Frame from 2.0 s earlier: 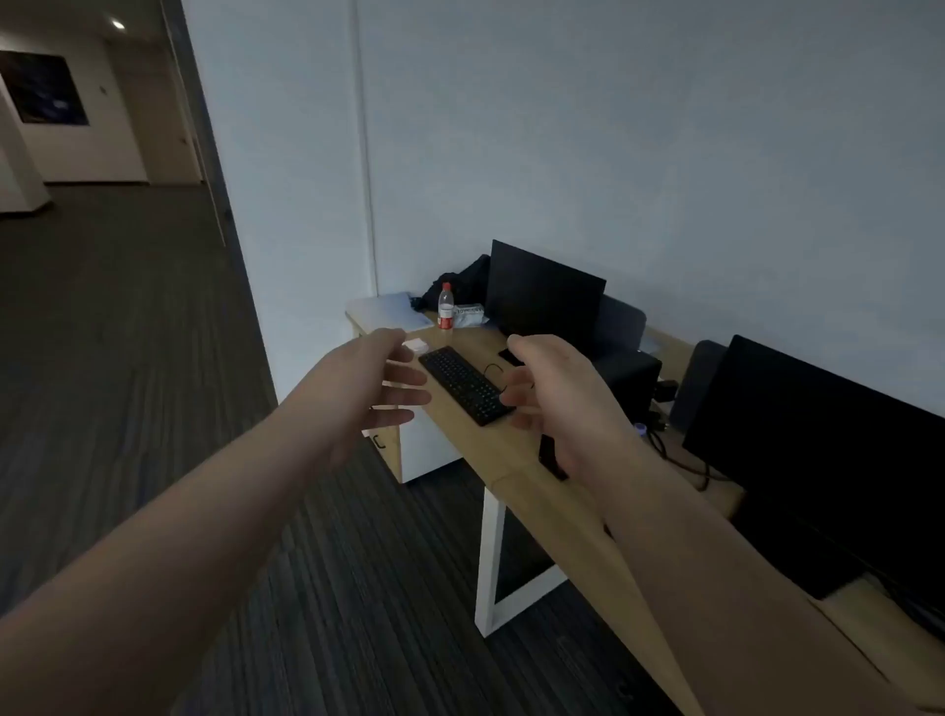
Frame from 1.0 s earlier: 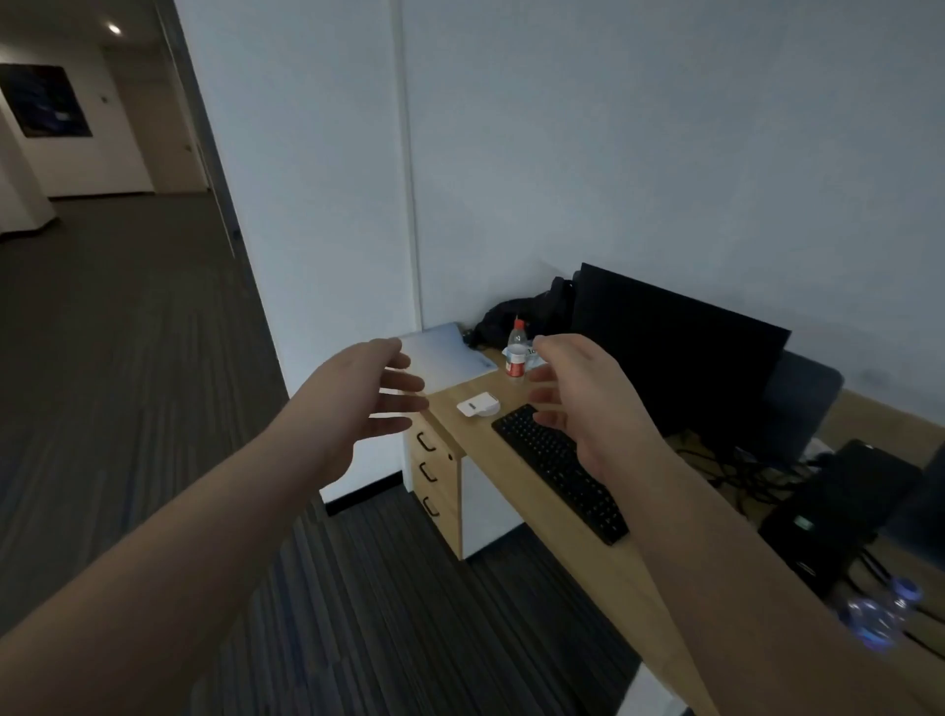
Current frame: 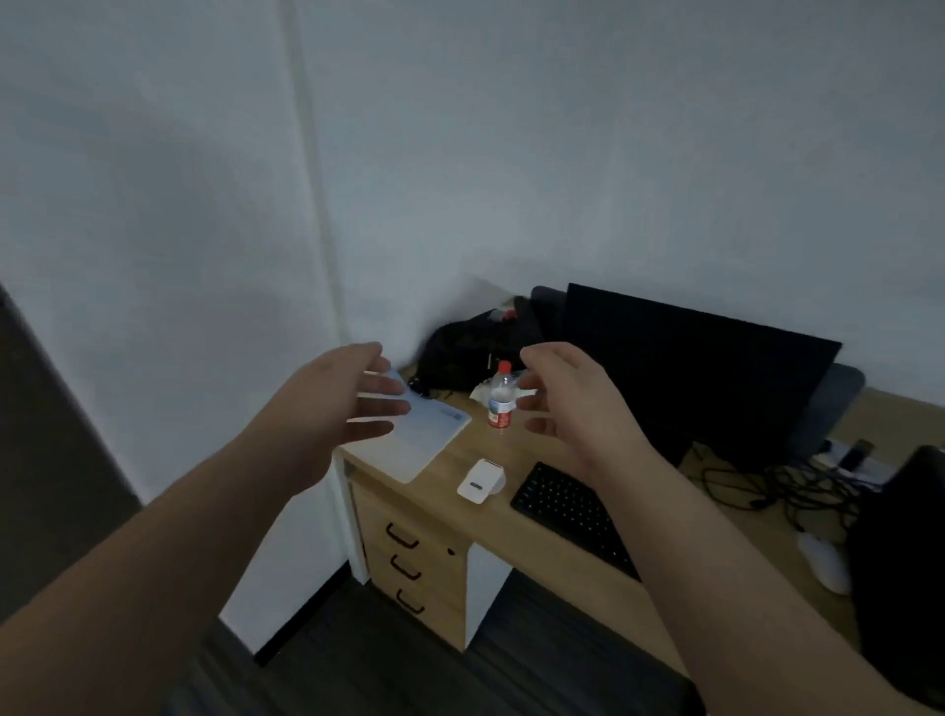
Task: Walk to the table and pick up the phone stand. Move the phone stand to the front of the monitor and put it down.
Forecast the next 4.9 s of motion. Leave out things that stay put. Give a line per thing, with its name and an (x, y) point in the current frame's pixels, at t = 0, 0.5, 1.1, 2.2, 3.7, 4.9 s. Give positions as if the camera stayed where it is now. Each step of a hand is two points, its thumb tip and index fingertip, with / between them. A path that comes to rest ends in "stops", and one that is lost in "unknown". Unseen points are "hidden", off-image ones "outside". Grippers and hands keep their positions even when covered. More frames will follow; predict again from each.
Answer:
white folding phone stand: (481, 481) (481, 481) (481, 481) (481, 481) (484, 478) (526, 342)
left hand: (375, 351)/(391, 374) (446, 311)/(454, 326) (482, 269)/(487, 279) (460, 352)/(463, 356) (481, 463)/(482, 463) (521, 323)/(528, 321)
right hand: (529, 352)/(517, 356) (545, 311)/(537, 311) (548, 274)/(541, 272) (504, 347)/(507, 343) (494, 476)/(505, 463) (541, 341)/(557, 322)

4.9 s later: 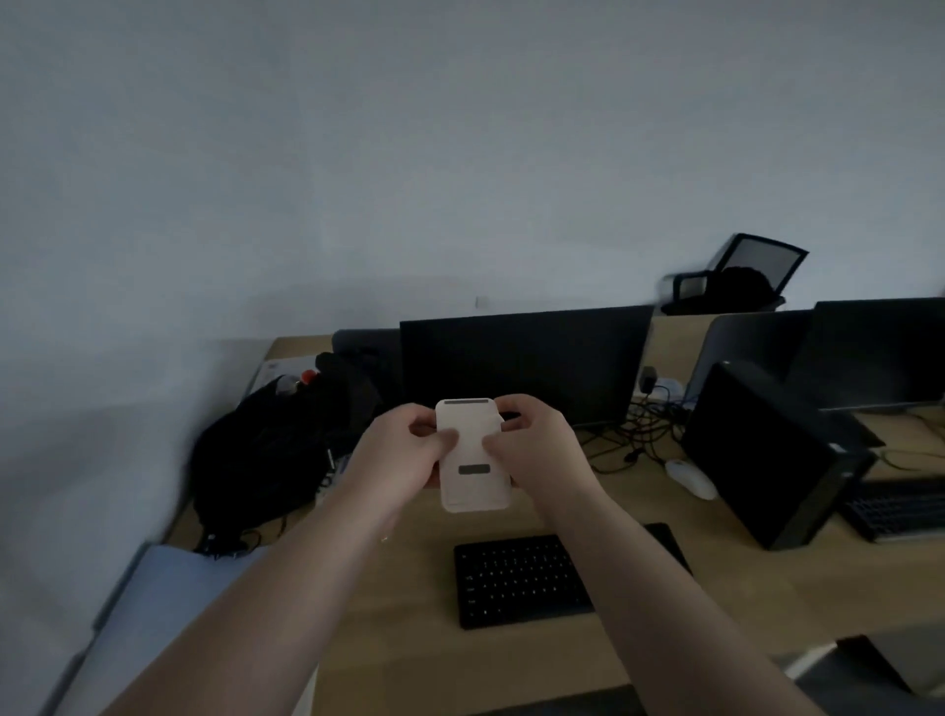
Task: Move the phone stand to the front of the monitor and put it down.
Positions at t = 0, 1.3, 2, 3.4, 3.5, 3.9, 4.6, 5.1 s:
white folding phone stand: (471, 453) (869, 457) (739, 375) (661, 474) (657, 479) stops
left hand: (452, 428)/(450, 418) (812, 429)/(793, 420) (708, 362)/(694, 355) (637, 473)/(625, 469) (634, 478)/(624, 476) (630, 484)/(618, 481) (616, 461)/(600, 464) (635, 463)/(605, 462)
right hand: (486, 440)/(487, 401) (835, 441)/(856, 410) (730, 371)/(733, 342) (657, 478)/(656, 458) (654, 483)/(651, 464) (650, 491)/(645, 472) (661, 459)/(660, 449) (672, 460)/(664, 450)

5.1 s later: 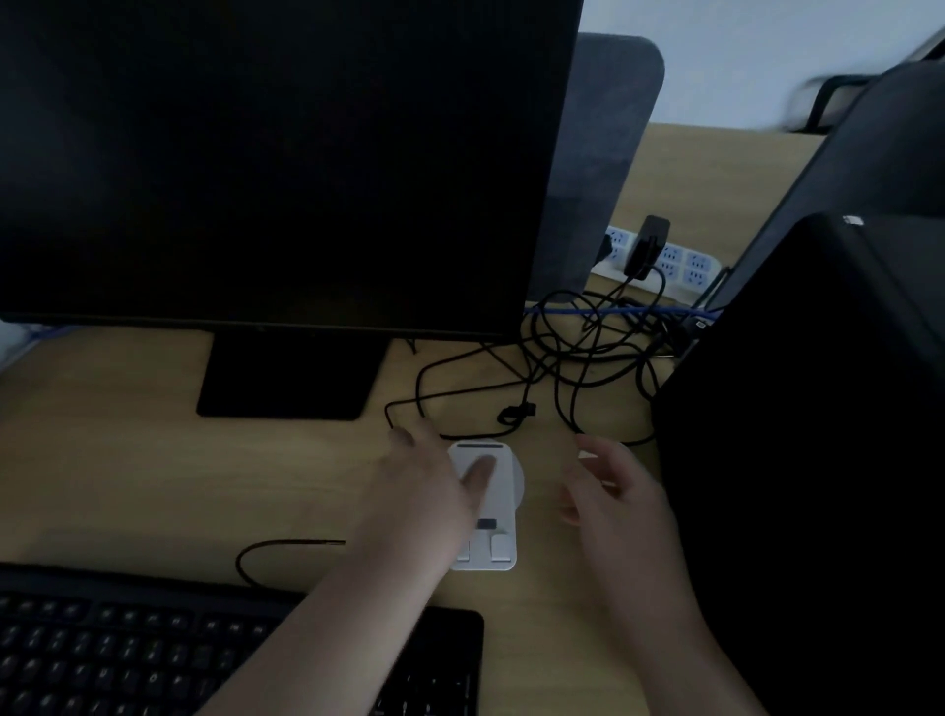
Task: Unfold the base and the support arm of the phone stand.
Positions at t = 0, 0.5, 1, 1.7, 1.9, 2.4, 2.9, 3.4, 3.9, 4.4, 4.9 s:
white folding phone stand: (489, 502) (501, 482) (463, 466) (471, 466) (480, 463) (424, 441) (430, 406) (475, 417) (467, 419) (471, 433) (475, 430)
left hand: (484, 447)/(429, 423) (508, 475)/(456, 445) (465, 430)/(491, 420) (482, 424)/(511, 428) (477, 436)/(507, 448) (372, 347)/(386, 372) (425, 342)/(376, 286) (452, 384)/(453, 362) (451, 379)/(452, 360) (461, 402)/(451, 409) (455, 398)/(469, 443)
right hand: (573, 463)/(570, 431) (561, 476)/(562, 439) (483, 423)/(484, 382) (488, 402)/(498, 361) (520, 394)/(516, 359) (508, 449)/(491, 409) (494, 464)/(483, 437) (507, 446)/(489, 425) (507, 446)/(491, 424) (524, 421)/(507, 423) (497, 448)/(486, 462)

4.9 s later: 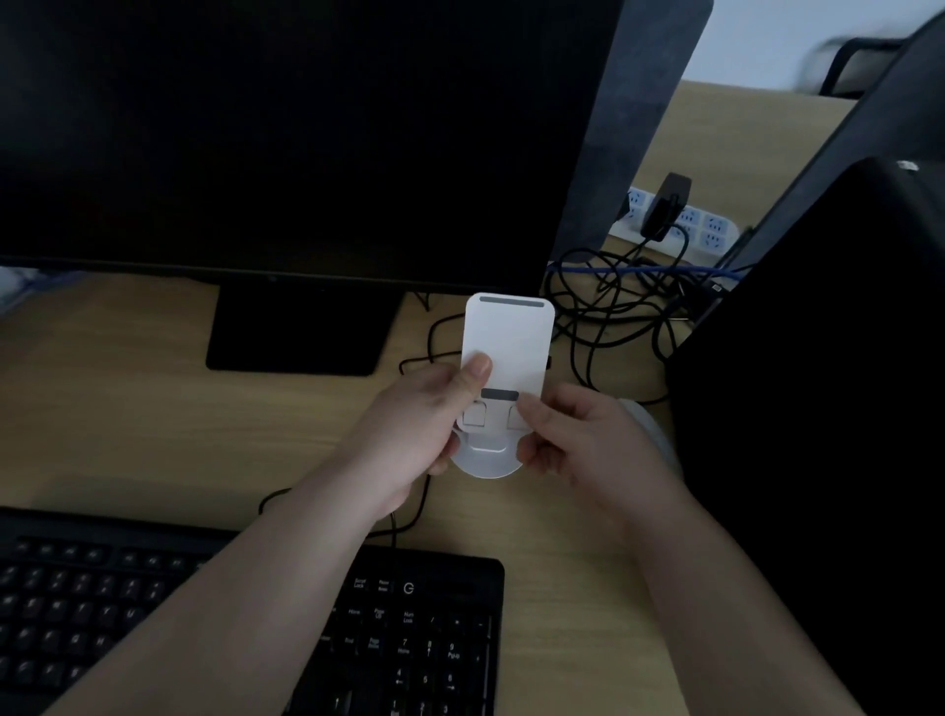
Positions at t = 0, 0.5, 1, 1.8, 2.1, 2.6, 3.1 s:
white folding phone stand: (502, 381) (500, 380) (503, 378) (501, 382) (497, 377) (488, 382) (478, 384)
left hand: (481, 349)/(492, 397) (484, 348)/(495, 395) (490, 385)/(493, 390) (485, 422)/(506, 408) (474, 423)/(482, 411) (449, 361)/(461, 375) (442, 357)/(453, 372)
right hand: (520, 402)/(509, 415) (515, 434)/(509, 409) (526, 350)/(527, 416) (527, 367)/(527, 414) (525, 360)/(528, 411) (510, 372)/(500, 398) (504, 381)/(494, 414)

